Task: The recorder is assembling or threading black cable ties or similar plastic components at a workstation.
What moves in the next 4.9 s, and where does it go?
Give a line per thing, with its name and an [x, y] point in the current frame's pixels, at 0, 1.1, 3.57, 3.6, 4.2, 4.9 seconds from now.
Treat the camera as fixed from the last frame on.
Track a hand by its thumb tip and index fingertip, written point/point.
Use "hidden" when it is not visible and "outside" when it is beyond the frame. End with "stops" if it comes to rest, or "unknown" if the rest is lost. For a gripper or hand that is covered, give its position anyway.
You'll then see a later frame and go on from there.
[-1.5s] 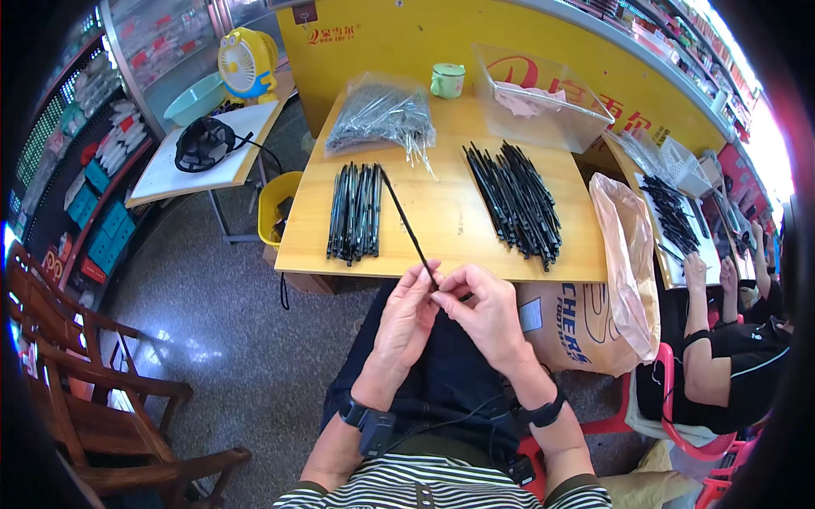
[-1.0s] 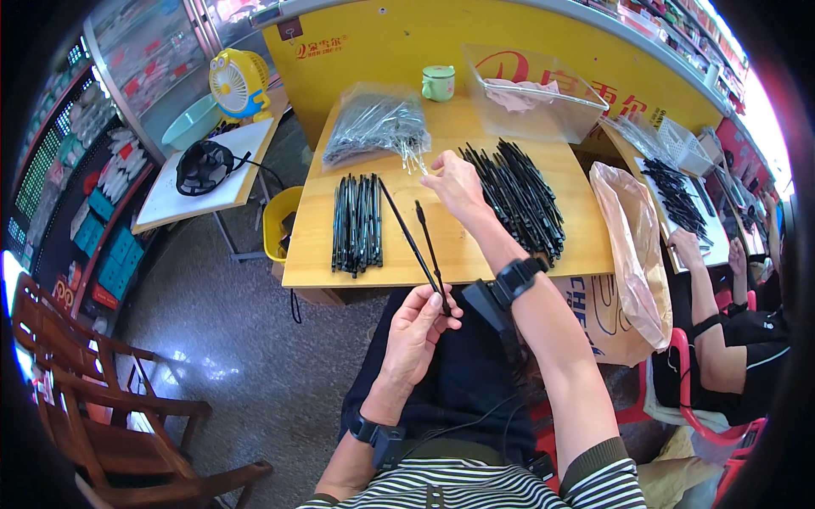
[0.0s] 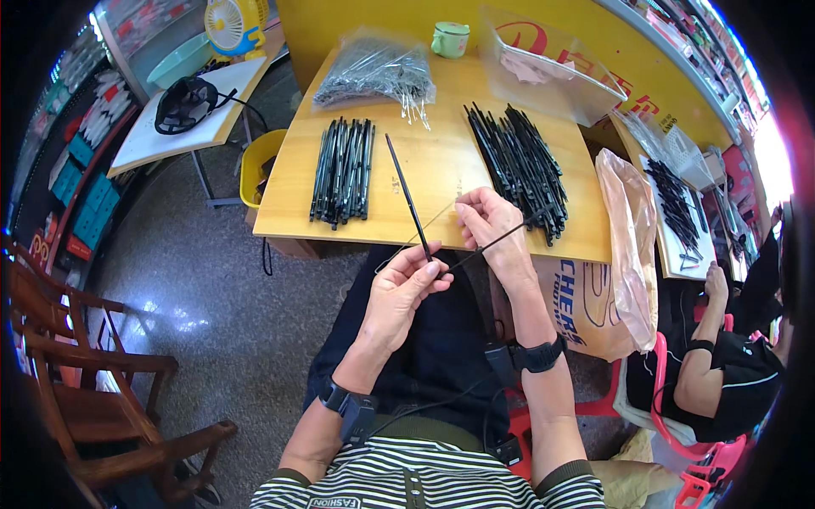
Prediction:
black hinged rib: [415, 216] [425, 247] [422, 240] [421, 240] [398, 251] [427, 254]
thin metal wire: [418, 234] [376, 265] [489, 253] [491, 252] [490, 260] [498, 245]
left hand: [433, 263]/[437, 245] [436, 311]/[447, 289] [429, 308]/[442, 280] [428, 308]/[442, 281] [425, 296]/[433, 286] [439, 298]/[441, 300]
right hand: [464, 205]/[462, 210] [390, 250]/[384, 263] [475, 263]/[470, 269] [476, 262]/[471, 269] [505, 254]/[477, 260] [503, 248]/[484, 250]

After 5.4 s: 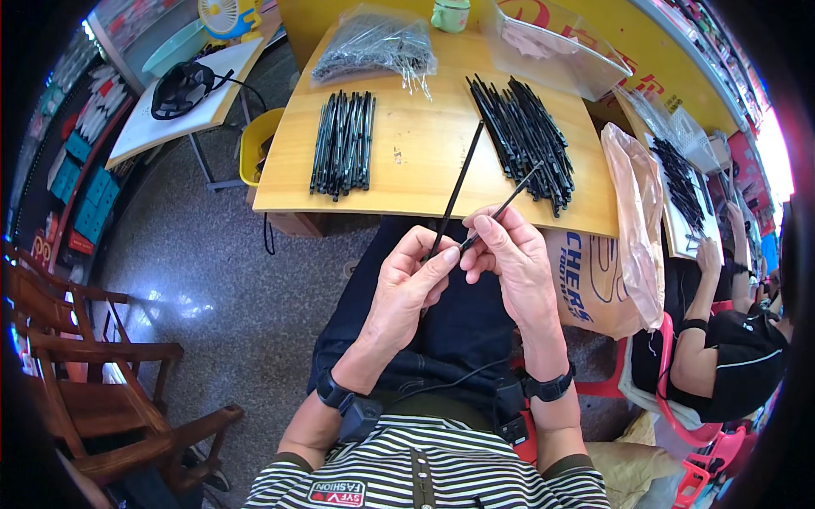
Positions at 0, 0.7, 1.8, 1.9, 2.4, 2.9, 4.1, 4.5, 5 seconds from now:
black hinged rib: [451, 204] [465, 212] [432, 159] [362, 136] hidden hidden hidden hidden hidden
black hinged rib: hidden hidden hidden hidden hidden hidden [395, 145] [385, 160] [394, 173]
thin metal wire: [500, 209] [502, 208] [441, 164] hidden hidden hidden hidden hidden hidden
left hand: [453, 247]/[453, 252] [457, 255]/[454, 256] [407, 213]/[411, 207] [357, 175]/[357, 169] [327, 148]/[317, 136] [318, 146]/[307, 134] [409, 172]/[422, 170] [402, 197]/[418, 194] [406, 222]/[419, 206]
right hand: [488, 220]/[472, 222] [478, 229]/[469, 222] [465, 208]/[461, 199] [481, 207]/[480, 197] [543, 170]/[546, 168] [550, 137]/[560, 139] [455, 172]/[448, 178] [419, 94]/[410, 106] [416, 106]/[409, 117]

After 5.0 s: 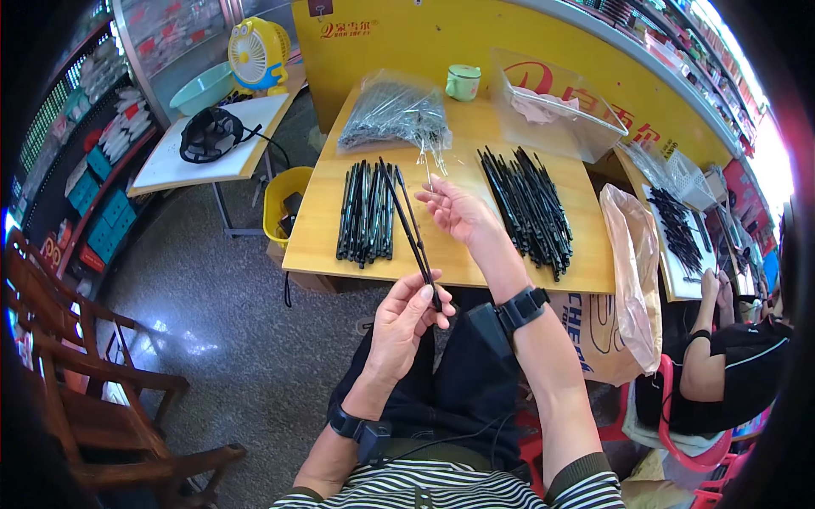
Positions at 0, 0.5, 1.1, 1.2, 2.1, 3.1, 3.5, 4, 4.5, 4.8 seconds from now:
black hinged rib: [415, 244] [405, 253] [393, 272] [396, 266] [450, 266] [451, 270] [453, 269] [449, 270] [436, 266] [440, 269]
thin metal wire: [427, 165] [433, 180] [443, 193] [443, 191] [503, 230] [489, 263] [489, 262] [489, 270] [491, 281] [455, 262]
left hand: [425, 288]/[436, 274] [419, 294]/[431, 283] [432, 302]/[435, 290] [435, 303]/[435, 284] [457, 320]/[465, 287] [462, 326]/[466, 286] [464, 328]/[468, 287] [462, 326]/[466, 285] [449, 313]/[450, 285] [448, 318]/[451, 298]
right hand: [433, 178]/[426, 187] [436, 204]/[435, 210] [450, 225]/[448, 231] [448, 219]/[446, 225] [492, 277]/[485, 275] [482, 295]/[475, 300] [485, 294]/[479, 300] [485, 293]/[479, 299] [506, 281]/[494, 283] [519, 275]/[500, 277]

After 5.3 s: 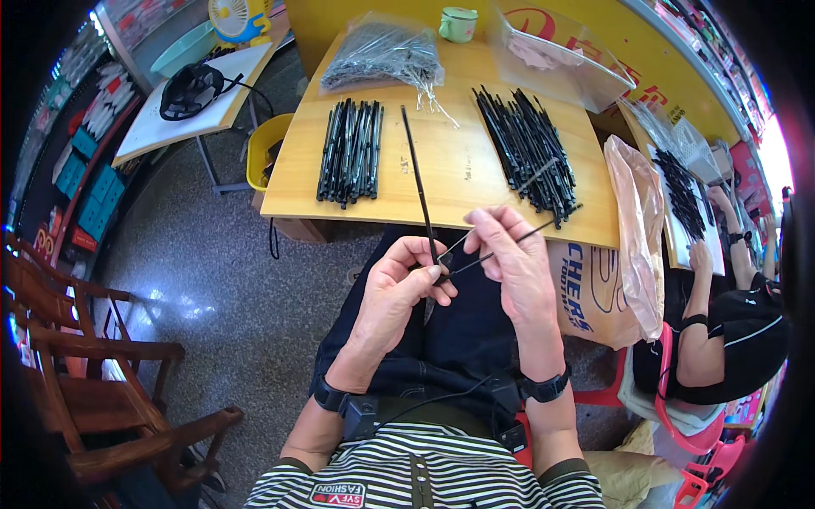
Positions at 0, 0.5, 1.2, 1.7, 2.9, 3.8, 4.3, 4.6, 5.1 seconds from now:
black hinged rib: [424, 210] [422, 217] [445, 203] [452, 200] [349, 128] hidden hidden hidden hidden
black hinged rib: hidden hidden hidden hidden hidden hidden [518, 188] [497, 187] [423, 183]
thin metal wire: [499, 207] [502, 209] [493, 208] [483, 201] hidden hidden hidden hidden hidden
left hand: [436, 268]/[439, 252] [444, 257]/[446, 257] [455, 247]/[451, 245] [448, 246]/[452, 240] [346, 169]/[341, 155] [348, 158]/[331, 131] [509, 235]/[516, 234] [507, 242]/[511, 239] [433, 230]/[442, 227]
right hand: [484, 215]/[473, 220] [507, 206]/[495, 214] [496, 206]/[486, 202] [471, 224]/[470, 215] [481, 212]/[481, 196] [544, 210]/[557, 194] [527, 238]/[534, 220] [503, 255]/[517, 239] [470, 143]/[479, 143]

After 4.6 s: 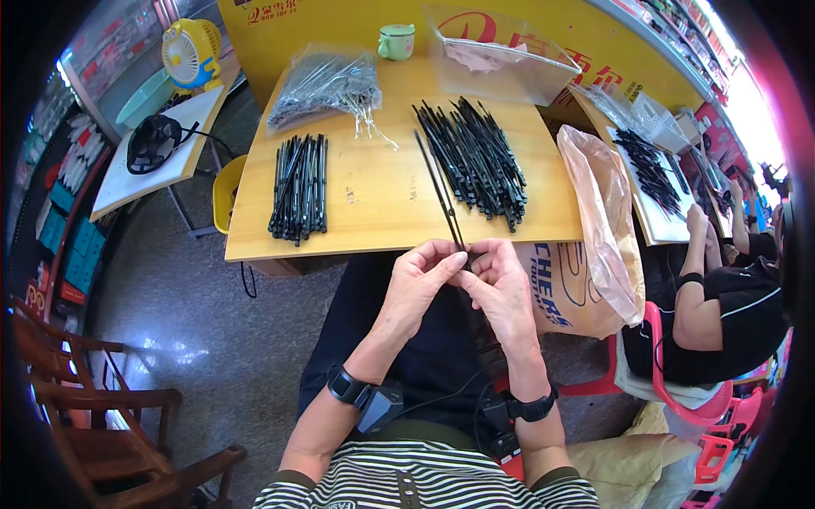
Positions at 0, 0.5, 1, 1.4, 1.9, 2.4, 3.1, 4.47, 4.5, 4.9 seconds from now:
black hinged rib: [443, 204] [367, 213] [383, 218] [379, 224] [390, 229] [399, 235] [389, 234] [371, 236] [371, 236] [365, 242]
thin metal wire: hidden [380, 136] [373, 126] [388, 149] [409, 177] [440, 220] [437, 221] [436, 233] [438, 232] [444, 241]
left hand: [460, 256]/[465, 253] [382, 257]/[392, 252] [386, 271]/[396, 260] [390, 275]/[397, 267] [396, 285]/[406, 271] [397, 289]/[407, 263] [403, 294]/[405, 262] [400, 299]/[403, 270] [400, 299]/[402, 270] [395, 288]/[394, 268]
right hand: [458, 270]/[472, 251] [411, 164]/[422, 162] [397, 139]/[400, 139] [421, 174]/[424, 175] [428, 198]/[430, 203] [436, 245]/[434, 247] [436, 247]/[432, 251] [435, 252]/[432, 257] stops

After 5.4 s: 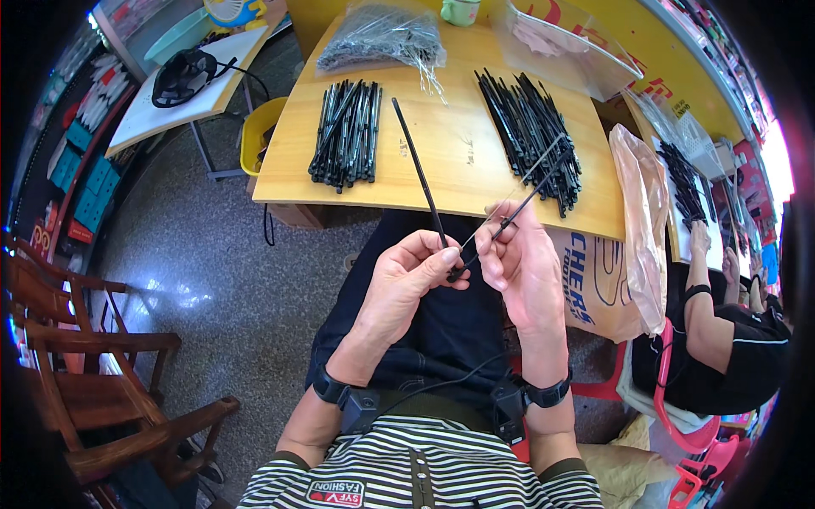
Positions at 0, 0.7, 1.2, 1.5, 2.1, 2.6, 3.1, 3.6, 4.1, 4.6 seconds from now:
black hinged rib: [430, 204] [472, 196] [475, 199] [473, 192] [458, 170] [376, 108] [383, 112] hidden hidden hidden
black hinged rib: hidden hidden hidden hidden hidden hidden hidden hidden [471, 148] [419, 170]
thin metal wire: [509, 195] [514, 194] [514, 195] [508, 194] [476, 174] hidden hidden hidden hidden hidden
left hand: [448, 250]/[453, 247] [471, 242]/[471, 245] [464, 246]/[460, 243] [463, 241]/[461, 239] [441, 219]/[446, 214] [377, 149]/[370, 111] [399, 157]/[390, 122] [510, 196]/[517, 184] [492, 196]/[496, 193] [431, 224]/[440, 217]
right hand: [522, 207]/[496, 210] [498, 218]/[488, 224] [504, 216]/[486, 216] [486, 219]/[481, 219] [461, 194]/[457, 198] [532, 162]/[538, 158] [506, 153]/[523, 145] [533, 170]/[542, 175] [500, 217]/[510, 207] [457, 121]/[464, 120]

